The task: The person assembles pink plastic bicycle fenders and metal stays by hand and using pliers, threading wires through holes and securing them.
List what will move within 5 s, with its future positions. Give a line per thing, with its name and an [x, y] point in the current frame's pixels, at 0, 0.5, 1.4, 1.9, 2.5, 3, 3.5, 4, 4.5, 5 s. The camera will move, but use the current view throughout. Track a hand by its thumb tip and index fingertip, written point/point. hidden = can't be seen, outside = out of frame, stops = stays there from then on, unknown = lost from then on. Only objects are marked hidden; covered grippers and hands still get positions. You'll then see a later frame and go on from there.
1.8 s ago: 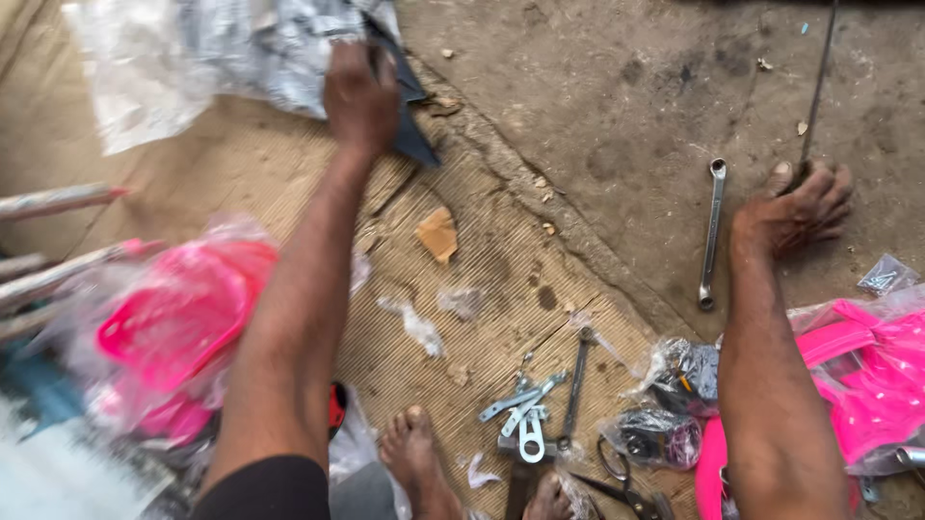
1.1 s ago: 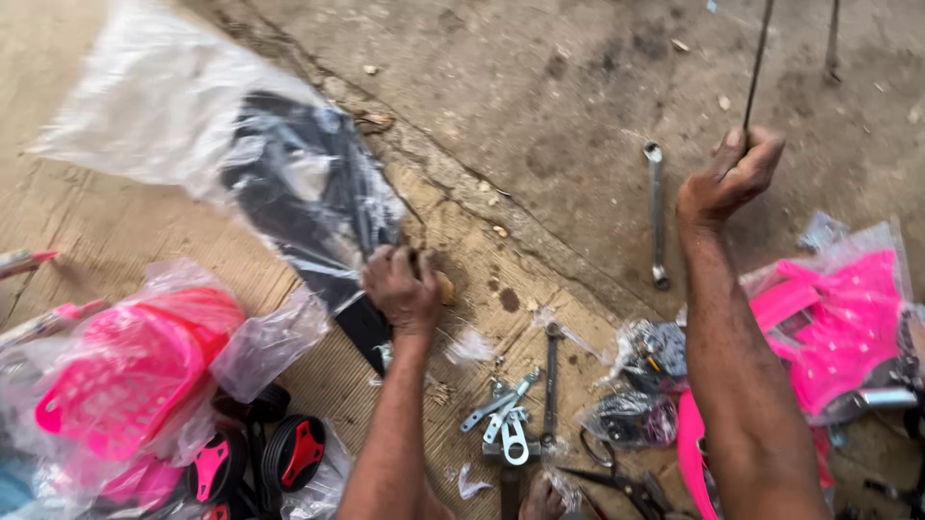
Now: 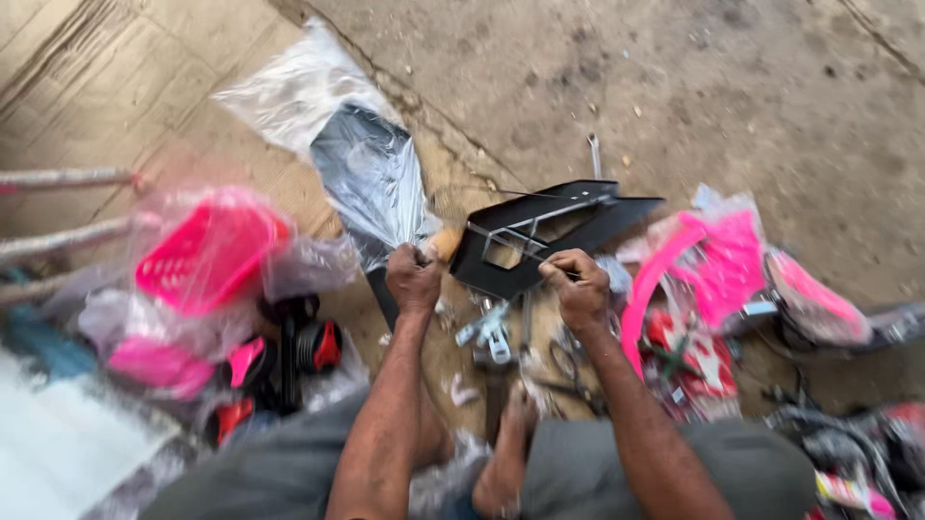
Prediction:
black chain guard in clear plastic bag: [361, 173] [361, 173] [361, 173] [361, 173] [388, 147] [581, 196] [746, 274] outside outside outside
bare black chain guard: [549, 231] [571, 233] [571, 233] [571, 233] [571, 233] [552, 237] [691, 280] hidden hidden hidden
black wire fender stay: [470, 202] [427, 415] [191, 409] outside [3, 422] [18, 438] [248, 434] [476, 270] [534, 339] [403, 259]
black wire fender stay: hidden hidden [146, 429] outside [9, 410] [36, 408] [269, 397] [520, 272] [456, 286] [405, 298]
left hand: [432, 248]/[420, 262] [418, 373]/[435, 359] [174, 401]/[233, 379] outside/[62, 504] [79, 490]/[126, 432] [69, 497]/[132, 455] [300, 516]/[355, 483] [495, 261]/[490, 268] [573, 335]/[581, 332] [410, 281]/[410, 291]
right hand: [546, 267]/[553, 266] [543, 407]/[529, 409] outside [453, 303]/[462, 290] [446, 170]/[461, 164] [579, 241]/[614, 251] [720, 286]/[708, 280] outside outside [636, 352]/[653, 336]

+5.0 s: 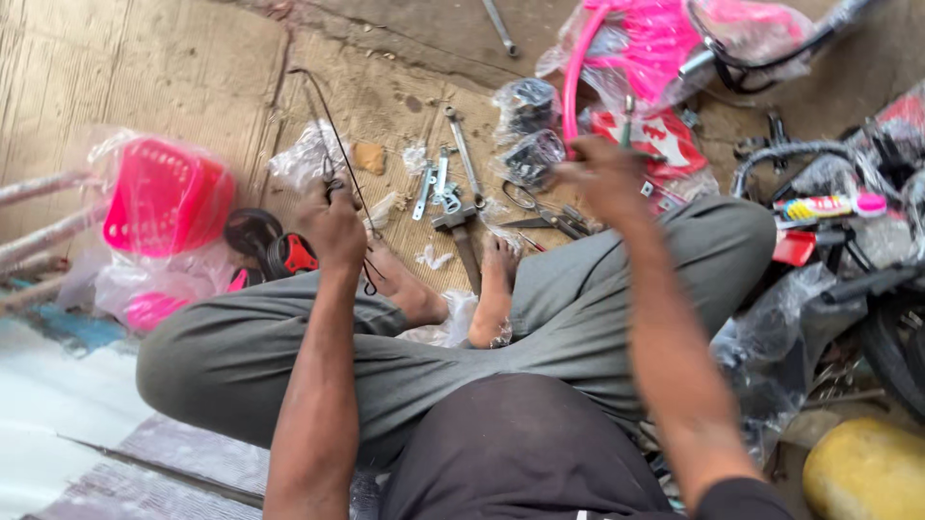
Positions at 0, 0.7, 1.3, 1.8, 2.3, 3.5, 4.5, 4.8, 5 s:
black chain guard in clear plastic bag: [766, 347] [766, 347] [785, 390] [798, 396] [795, 382] stops
black wire fender stay: [330, 166] [355, 127] [332, 134] [305, 145] hidden [341, 198] stops
black wire fender stay: [344, 195] [381, 135] [366, 144] [349, 141] hidden hidden [346, 209] stops
pink plastic fender: [572, 79] [572, 79] [572, 79] [572, 79] [590, 129] [407, 186] [490, 210] [492, 207] [484, 204]
left hand: [340, 177]/[347, 190] [361, 147]/[365, 160] [336, 161]/[340, 171] [312, 169]/[316, 181] [393, 178]/[387, 167] [376, 159]/[416, 143] [507, 227]/[501, 222] stops
right hand: [566, 175]/[575, 157] [778, 304]/[804, 301] [769, 421]/[770, 416] [769, 362]/[793, 356] [639, 153]/[641, 151] [490, 293]/[480, 282] [462, 176]/[481, 181] [467, 179]/[491, 192] [467, 195]/[486, 196]

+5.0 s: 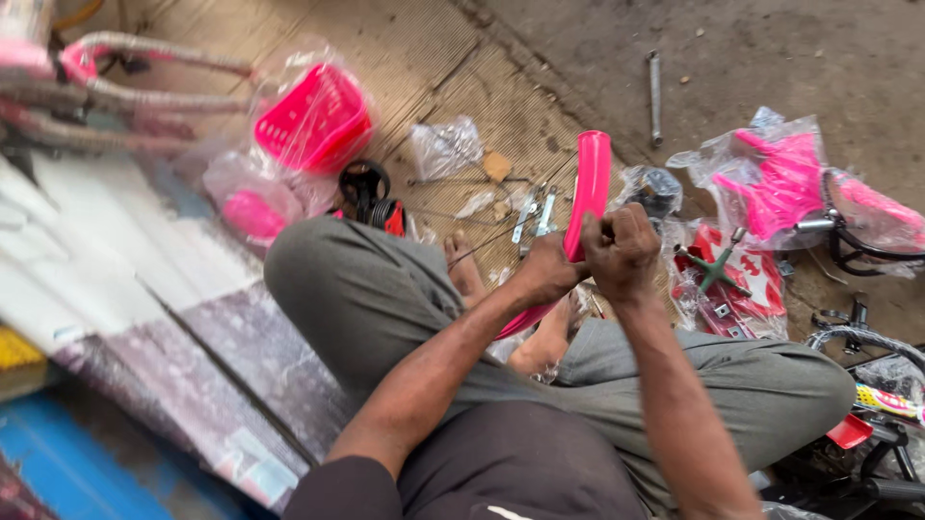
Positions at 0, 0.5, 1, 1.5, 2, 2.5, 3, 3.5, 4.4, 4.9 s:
pink plastic fender: [581, 231] [592, 229] [569, 221] [478, 200] [504, 201] [510, 184] [491, 236] stops
small metal bolt: hidden hidden hidden hidden hidden [588, 176] [560, 269] [565, 254] [559, 247] [558, 253]
left hand: [598, 265]/[588, 255] [588, 263]/[579, 254] [571, 255]/[578, 242] [496, 193]/[474, 178] [517, 202]/[494, 194] [516, 184]/[497, 176] [553, 267]/[558, 274] [563, 253]/[560, 263] [554, 238]/[556, 254] [549, 245]/[551, 258]
right hand: [588, 217]/[606, 228] [604, 243]/[623, 245] [583, 264]/[588, 240] [516, 260]/[516, 245] [580, 211]/[583, 202] [588, 182]/[588, 179] [565, 270]/[558, 259] [573, 253]/[569, 249] [564, 248]/[562, 241] [565, 257]/[567, 245]

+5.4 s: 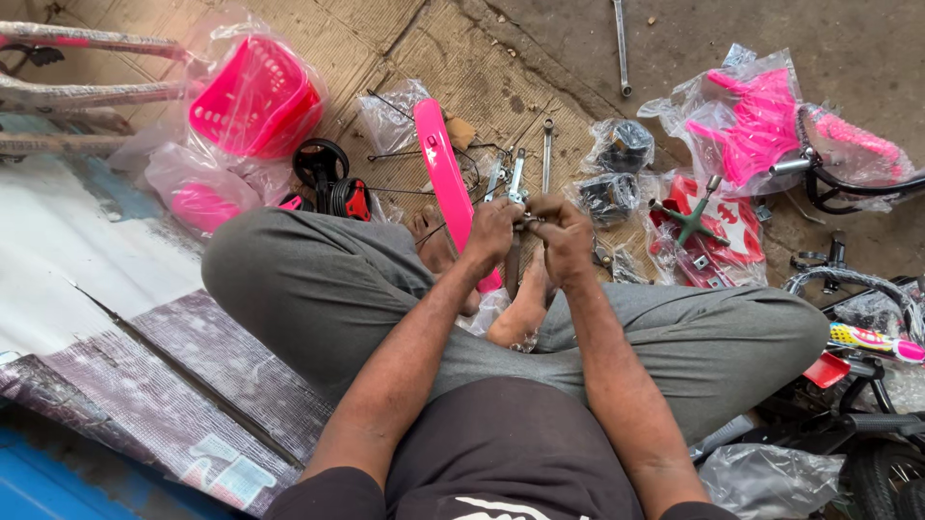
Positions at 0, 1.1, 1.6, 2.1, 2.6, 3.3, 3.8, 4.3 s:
pink plastic fender: [451, 191] [451, 191] [473, 169] [471, 132] [445, 98] [621, 172] [708, 178] [522, 129]
small metal bolt: [526, 218] [512, 206] [529, 213] [511, 228] [530, 221] hidden hidden [565, 223]
left hand: [518, 208]/[523, 220] [499, 197]/[497, 202] [477, 168]/[476, 165] [482, 129]/[490, 123] [498, 100]/[506, 91] [450, 165]/[450, 115] [566, 262]/[576, 218] [522, 237]/[538, 198]
right hand: [531, 221]/[531, 205] [526, 204]/[523, 198] [527, 211]/[530, 205] [513, 234]/[511, 224] [531, 226]/[535, 219] [570, 213]/[597, 220] [558, 226]/[575, 235] [578, 260]/[584, 229]

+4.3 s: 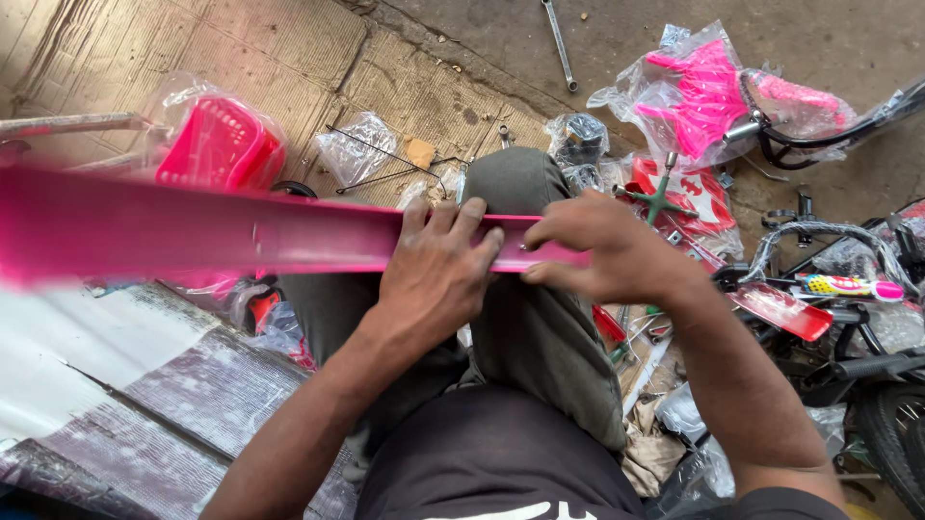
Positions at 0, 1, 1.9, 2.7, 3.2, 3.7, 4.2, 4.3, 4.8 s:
black wire fender stay: [390, 156] [441, 129] [748, 152] [512, 281] [529, 244] [548, 251] [543, 250] [539, 249] [532, 256]
pink plastic fender: [332, 238] [390, 260] [356, 246] [367, 238] [358, 231] [362, 238] [356, 235] [355, 236] [341, 241]
small metal bolt: [523, 247] [509, 218] [538, 235] [541, 235] [542, 235] [542, 243] [541, 239] [539, 238] [531, 246]
left hand: [485, 268]/[493, 227] [504, 261]/[477, 208] [518, 266]/[511, 222] [504, 267]/[514, 234] [510, 232]/[495, 229] [510, 243]/[500, 237] [514, 245]/[506, 235] [512, 241]/[504, 233] [504, 248]/[496, 246]
right hand: [543, 280]/[543, 249] [461, 146]/[458, 143] [709, 177]/[722, 162] [494, 264]/[500, 259] [633, 257]/[651, 245] [636, 215]/[645, 207] [636, 217]/[646, 209] [636, 217]/[645, 209] [619, 201]/[628, 192]

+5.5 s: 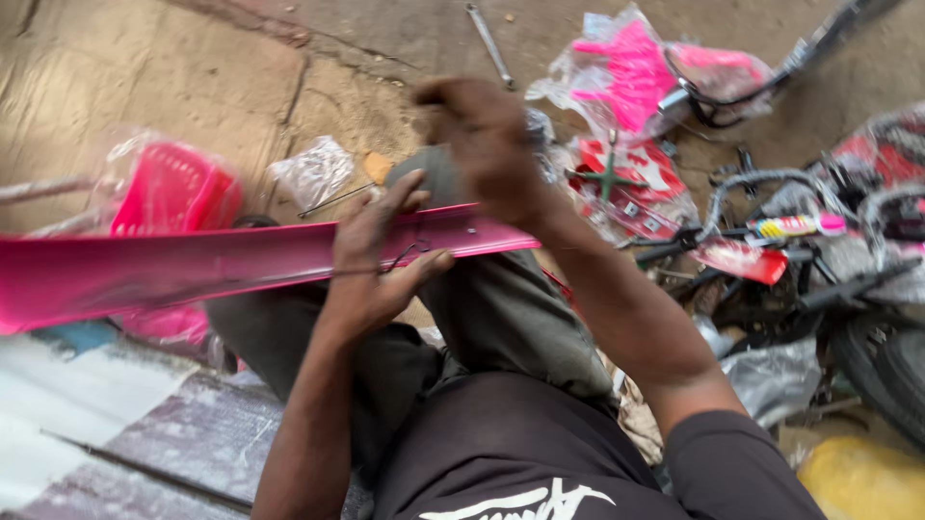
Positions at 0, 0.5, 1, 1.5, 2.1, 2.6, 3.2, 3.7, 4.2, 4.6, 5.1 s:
black wire fender stay: [415, 243] [398, 240] [409, 213] [409, 225] [399, 248] [380, 267] [408, 231] [412, 239] [394, 254] [405, 266] [380, 257]
pink plastic fender: [267, 260] [302, 247] [316, 243] [307, 254] [240, 338] [251, 337] [293, 327] stops
blue-handled pliers: hidden hidden [577, 280] [577, 280] [577, 280] [577, 280] [577, 280] [572, 300] [682, 193] [428, 244] [267, 292]
red-handled screwdriver: hidden hidden [536, 271] [587, 255] [587, 255] [587, 255] [587, 255] [587, 255] [587, 255] hidden hidden
small metal bolt: [471, 230] [487, 218] [479, 219] [488, 227] [436, 226] [441, 224] [447, 222] [447, 222] [447, 222] [447, 222] hidden
left hand: [452, 261]/[415, 169] [417, 256]/[375, 166] [414, 235]/[338, 155] [427, 243]/[343, 162] [422, 275]/[331, 179] [397, 288]/[321, 176] [383, 252]/[297, 165] [377, 258]/[292, 171] [349, 288]/[273, 189] [353, 293]/[305, 193] [370, 292]/[326, 194]
right hand: [438, 112]/[419, 92] [443, 107]/[426, 83] [554, 276]/[551, 268] [512, 219]/[525, 184] [454, 203]/[444, 179] [403, 289]/[385, 263] [562, 312]/[575, 291] [556, 329]/[563, 324] [632, 272]/[627, 212] [531, 295]/[526, 200] [478, 296]/[444, 228]

